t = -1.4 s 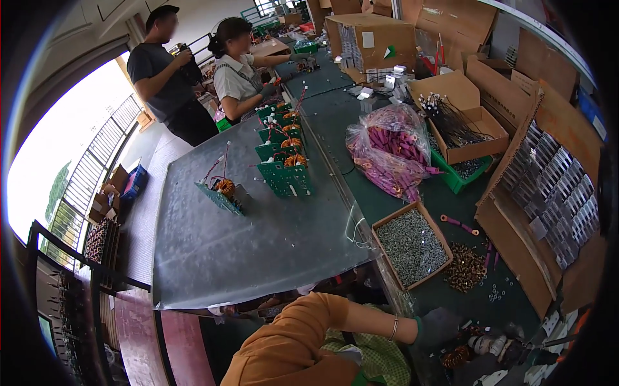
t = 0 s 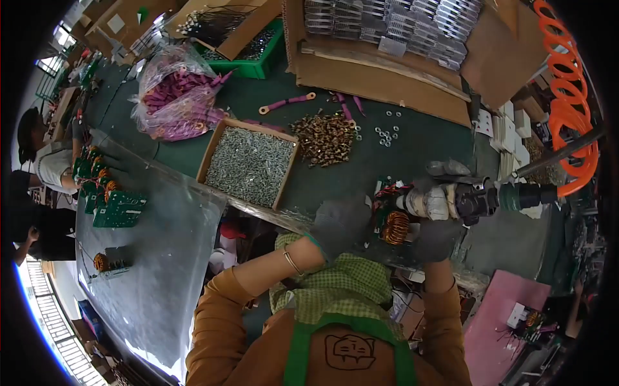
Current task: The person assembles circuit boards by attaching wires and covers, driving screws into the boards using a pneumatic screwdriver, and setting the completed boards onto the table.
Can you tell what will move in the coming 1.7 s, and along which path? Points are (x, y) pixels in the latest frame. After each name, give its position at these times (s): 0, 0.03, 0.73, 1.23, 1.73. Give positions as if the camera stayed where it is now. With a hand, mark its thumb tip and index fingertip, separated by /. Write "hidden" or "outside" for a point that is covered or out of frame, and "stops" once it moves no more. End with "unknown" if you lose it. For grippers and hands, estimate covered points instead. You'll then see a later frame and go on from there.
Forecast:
pneumatic screwdriver: (469, 200) (469, 202) (458, 207) (498, 187) (495, 144)
left hand: (361, 224)/(360, 214) (358, 224)/(358, 213) (364, 216)/(361, 214) (359, 210)/(354, 206) (290, 178)/(284, 163)
right hand: (438, 193)/(431, 195) (437, 189)/(430, 190) (418, 198)/(419, 174) (487, 180)/(485, 188) (493, 158)/(493, 153)

